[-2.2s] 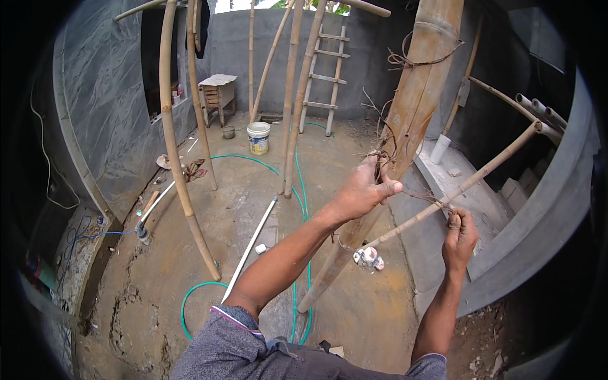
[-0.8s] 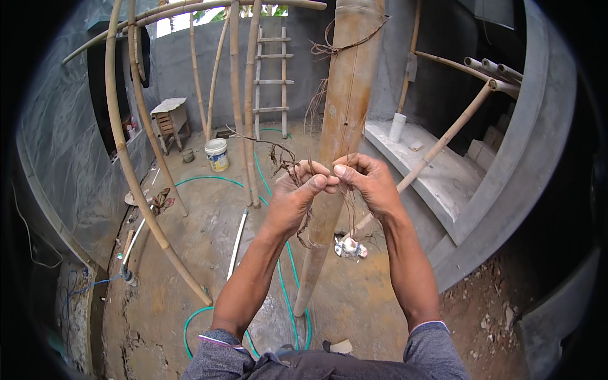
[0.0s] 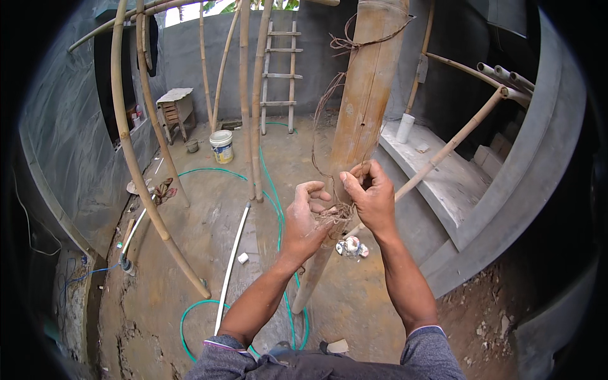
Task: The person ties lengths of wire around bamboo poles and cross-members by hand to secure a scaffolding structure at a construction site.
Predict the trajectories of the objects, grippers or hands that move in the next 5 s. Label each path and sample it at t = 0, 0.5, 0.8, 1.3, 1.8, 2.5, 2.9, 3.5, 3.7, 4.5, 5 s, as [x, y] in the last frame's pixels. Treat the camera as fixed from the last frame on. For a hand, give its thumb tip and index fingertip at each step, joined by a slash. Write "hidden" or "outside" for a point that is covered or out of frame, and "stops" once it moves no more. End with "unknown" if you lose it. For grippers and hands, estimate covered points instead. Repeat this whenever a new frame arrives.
tangled bundle of rusty wire: [333, 215] [330, 223] [328, 197] [328, 197] [315, 193] [311, 247] [310, 248] [311, 256] [317, 267] [312, 265] [316, 257]
long strand of rusty wire: [328, 175] [331, 176] [331, 174] [331, 178] [343, 188] [327, 210] [333, 226] [333, 241] [336, 242] [323, 239] [323, 231]
left hand: [345, 215]/[321, 187] [354, 220]/[340, 203] [352, 206]/[344, 199] [348, 206]/[347, 202] [343, 211]/[342, 197] [312, 233]/[334, 244] [341, 255]/[339, 246] [339, 266]/[334, 257] [342, 271]/[338, 263] [326, 264]/[322, 262] [316, 259]/[318, 250]
right hand: [345, 177]/[354, 181] [345, 181]/[362, 184] [347, 183]/[363, 184] [349, 190]/[357, 187] [387, 194]/[380, 187] [384, 215]/[371, 197] [337, 264]/[343, 254] [342, 276]/[339, 271] [345, 275]/[342, 271] [334, 277]/[333, 266] [333, 247]/[335, 250]

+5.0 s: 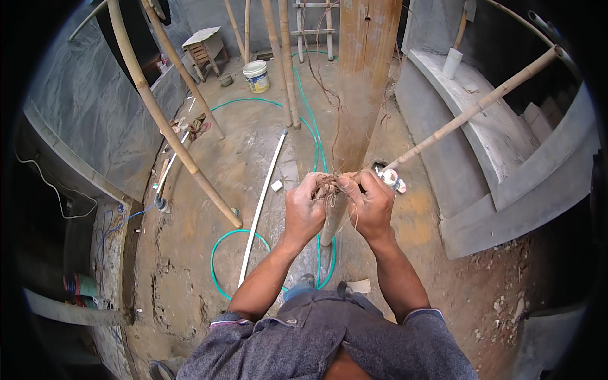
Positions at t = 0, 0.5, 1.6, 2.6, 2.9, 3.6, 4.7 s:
tangled bundle of rusty wire: [326, 188] [328, 191] [324, 194] [312, 213] [312, 218] [301, 216] [304, 216]
long strand of rusty wire: [334, 157] [342, 152] [338, 157] [346, 171] [350, 165] [345, 170] [341, 173]
left hand: [327, 191]/[329, 180] [341, 186]/[336, 177] [344, 185]/[338, 181] [338, 209]/[339, 203] [329, 208]/[330, 204] [323, 208]/[327, 209] [326, 215]/[332, 219]
right hand: [344, 177]/[348, 182] [353, 177]/[351, 183] [356, 171]/[354, 181] [356, 175]/[354, 185] [356, 173]/[355, 184] [354, 176]/[351, 182] [347, 182]/[350, 184]

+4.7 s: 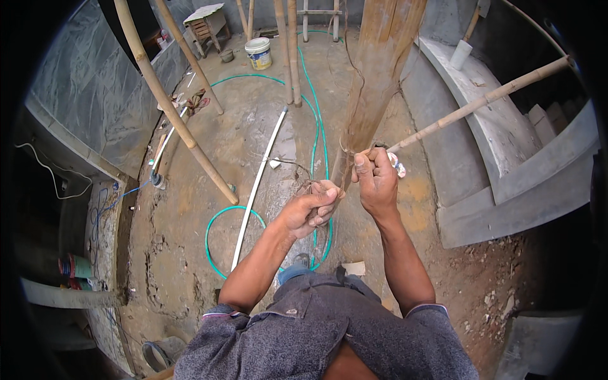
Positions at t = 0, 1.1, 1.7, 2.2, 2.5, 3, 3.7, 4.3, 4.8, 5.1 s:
tangled bundle of rusty wire: [310, 190] [333, 216] [324, 213] [333, 218] [319, 203] [307, 190] [340, 215] [326, 203] [330, 206] [312, 210]
long strand of rusty wire: [351, 147] [347, 149] [348, 146] [348, 149] [345, 147] [342, 146] [357, 152] [351, 148] [365, 171] [361, 179]
left hand: [333, 189]/[339, 194] [348, 201]/[339, 192] [322, 187]/[332, 190] [354, 204]/[330, 180] [332, 186]/[321, 176] [331, 188]/[343, 196] [354, 204]/[344, 182] [339, 179]/[346, 187] [342, 201]/[356, 193] [341, 218]/[339, 191]
right hand: [358, 157]/[359, 159] [356, 154]/[361, 163] [357, 155]/[361, 161] [358, 156]/[366, 161] [355, 157]/[362, 161] [346, 156]/[345, 153] [362, 163]/[363, 160] [371, 160]/[372, 157] [382, 180]/[380, 174] [375, 191]/[376, 181]

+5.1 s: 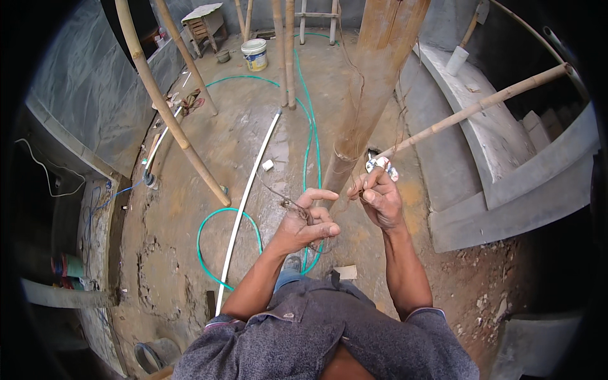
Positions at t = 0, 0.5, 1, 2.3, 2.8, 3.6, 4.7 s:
tangled bundle of rusty wire: [304, 215] [286, 188] [312, 203] [256, 265] [253, 239] [265, 234] [196, 247]
long strand of rusty wire: [353, 185] [333, 162] [337, 154] [294, 207] [324, 211] [392, 183] hidden
left hand: [334, 223]/[332, 197] [314, 186]/[311, 183] [321, 200]/[327, 207] [273, 267]/[273, 271] [275, 232]/[275, 233] [283, 227]/[283, 225] [191, 237]/[201, 238]
right hand: [367, 197]/[369, 187] [340, 187]/[347, 182] [333, 177]/[342, 177] [309, 198]/[302, 192] [341, 211]/[333, 208] [407, 201]/[397, 203] [453, 170]/[452, 175]

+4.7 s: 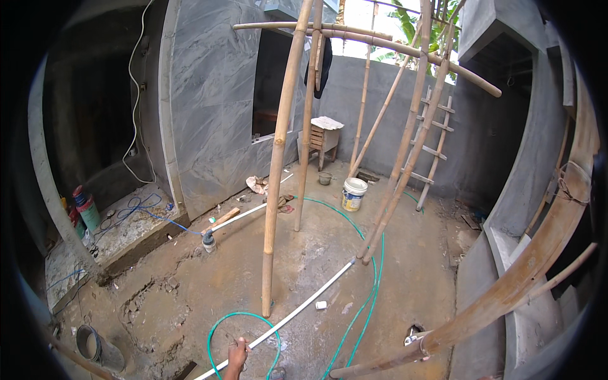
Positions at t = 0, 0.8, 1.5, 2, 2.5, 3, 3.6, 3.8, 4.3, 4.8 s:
tangled bundle of rusty wire: [241, 346] hidden hidden [329, 284] [473, 174] [531, 173] [539, 180] [541, 181] [527, 229] [502, 257]
twisted loop of rusty wire: [568, 188] [568, 188] [568, 188] [568, 188] [568, 188] [565, 235] [566, 235] [566, 236] [545, 283] [521, 290]
left hand: [243, 337]/[250, 342] [298, 293]/[301, 298] [333, 295]/[345, 304] [333, 264]/[336, 268] [500, 190]/[502, 176] [563, 205]/[557, 201] [561, 217]/[553, 200] [562, 223]/[555, 205] [540, 270]/[536, 256] [515, 287]/[511, 274]
right hand: [490, 364]/[487, 367] [330, 322]/[330, 319] [336, 346]/[337, 341] [341, 321]/[344, 317] [560, 228]/[585, 187] [551, 258]/[562, 236] [546, 249]/[567, 236] [555, 248]/[567, 245] [531, 297]/[541, 299] [507, 322]/[516, 313]

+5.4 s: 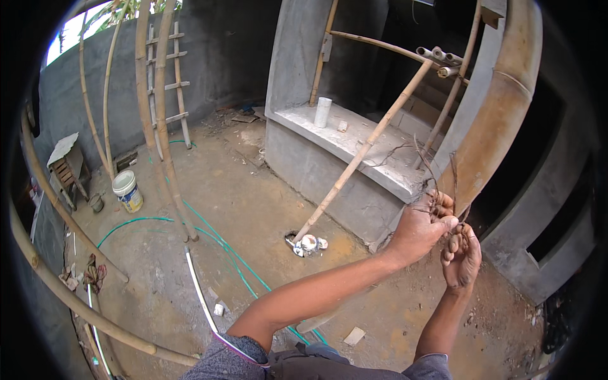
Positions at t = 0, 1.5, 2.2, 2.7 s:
tangled bundle of rusty wire: [434, 204] [280, 197] [246, 143] [239, 124]
left hand: [453, 220]/[448, 207] [275, 201]/[277, 204] [242, 144]/[245, 146] [236, 127]/[238, 128]
right hand: [472, 230]/[458, 226] [273, 197]/[275, 199] [244, 140]/[248, 145] [240, 120]/[242, 123]

